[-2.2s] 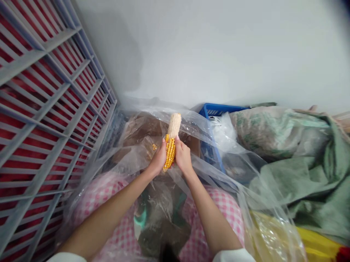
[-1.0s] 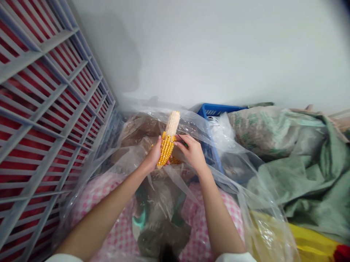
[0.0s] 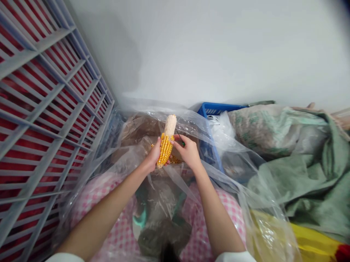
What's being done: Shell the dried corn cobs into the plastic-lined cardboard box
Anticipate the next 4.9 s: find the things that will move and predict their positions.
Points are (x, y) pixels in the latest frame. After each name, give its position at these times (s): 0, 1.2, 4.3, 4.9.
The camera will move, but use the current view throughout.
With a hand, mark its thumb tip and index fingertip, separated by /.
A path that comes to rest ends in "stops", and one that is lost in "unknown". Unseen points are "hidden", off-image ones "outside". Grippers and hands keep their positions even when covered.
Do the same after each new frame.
partly shelled yellow corn cob: (167, 140) (172, 138) (179, 149) (180, 148)
left hand: (161, 138)/(172, 146) (164, 138)/(171, 140) (170, 144)/(177, 152) (168, 142)/(165, 134)
right hand: (173, 141)/(172, 137) (172, 138)/(169, 141) (179, 135)/(179, 137) (180, 136)/(181, 139)

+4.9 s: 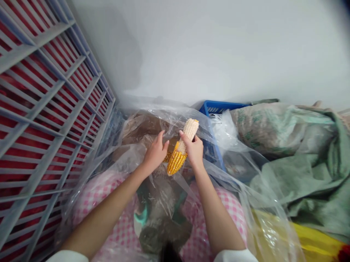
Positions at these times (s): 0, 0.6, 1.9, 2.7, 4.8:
partly shelled yellow corn cob: (182, 147) (176, 143) (174, 142) (173, 143) (176, 142)
left hand: (169, 141)/(167, 132) (168, 140)/(177, 145) (168, 142)/(172, 146) (166, 141)/(171, 145) (169, 145)/(171, 149)
right hand: (182, 134)/(183, 138) (189, 133)/(179, 138) (178, 135)/(174, 142) stops

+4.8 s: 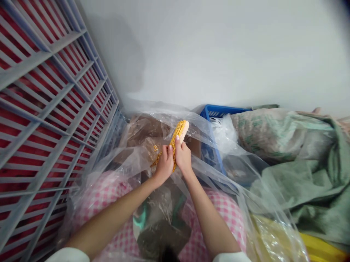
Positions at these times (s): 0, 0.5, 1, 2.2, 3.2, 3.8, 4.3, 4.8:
partly shelled yellow corn cob: (177, 144) (173, 143) (173, 145) (172, 138) (171, 138) (175, 137) (191, 154) (185, 160)
left hand: (170, 147)/(172, 151) (166, 144)/(168, 149) (167, 146)/(168, 151) (165, 142)/(166, 146) (164, 141)/(165, 144) (171, 145)/(169, 139) (178, 152)/(179, 158) (175, 156)/(177, 167)
right hand: (177, 139)/(173, 146) (180, 137)/(172, 149) (175, 142)/(170, 152) (172, 140)/(170, 146) (177, 139)/(175, 142) (203, 131)/(196, 129) unknown

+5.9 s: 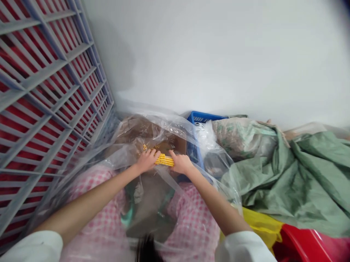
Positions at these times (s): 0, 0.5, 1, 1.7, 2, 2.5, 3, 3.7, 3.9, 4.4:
partly shelled yellow corn cob: (164, 160) (160, 165) (159, 163) (163, 165) (164, 164) (165, 162) (169, 164) (167, 176) stops
left hand: (156, 163)/(159, 155) (154, 167)/(156, 161) (152, 167)/(154, 160) (156, 169)/(158, 161) (157, 170)/(160, 161) (158, 166)/(164, 157) (159, 163)/(163, 157) (160, 182)/(163, 175) (161, 183)/(164, 175) (164, 185)/(166, 175)
right hand: (170, 167)/(170, 154) (163, 172)/(164, 167) (161, 171)/(164, 163) (168, 171)/(167, 165) (168, 171)/(170, 166) (171, 168)/(171, 163) (170, 168)/(171, 162) (172, 183)/(173, 178) (172, 184)/(173, 180) (173, 185)/(173, 181)

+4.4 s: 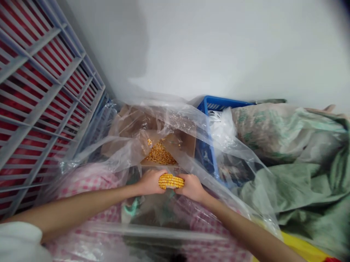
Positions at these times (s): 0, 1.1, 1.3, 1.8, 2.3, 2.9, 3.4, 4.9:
partly shelled yellow corn cob: (171, 181) (171, 141) (172, 141) (172, 140) (168, 145) (170, 149) (169, 150) (127, 124)
left hand: (165, 191)/(168, 178) (169, 152)/(162, 142) (170, 153)/(164, 141) (170, 151)/(163, 139) (165, 140)/(166, 145) (167, 137)/(173, 143) (164, 138)/(172, 144) (119, 104)/(132, 114)
right hand: (176, 191)/(177, 185) (192, 140)/(186, 140) (182, 138)/(181, 135) (180, 135)/(181, 133) (179, 130)/(172, 133) (181, 128)/(171, 135) (179, 130)/(169, 138) (157, 142)/(161, 140)

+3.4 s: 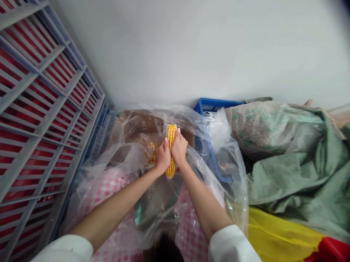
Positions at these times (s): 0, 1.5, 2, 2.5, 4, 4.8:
partly shelled yellow corn cob: (171, 151) (131, 128) (138, 130) (151, 144) (163, 141) (160, 139)
left hand: (166, 139)/(173, 145) (123, 110)/(135, 119) (132, 112)/(142, 123) (148, 126)/(155, 133) (167, 149)/(162, 143) (163, 145)/(156, 141)
right hand: (179, 131)/(170, 139) (158, 144)/(161, 142) (161, 146)/(163, 144) (169, 133)/(169, 139) (174, 141)/(176, 145) (176, 135)/(177, 140)

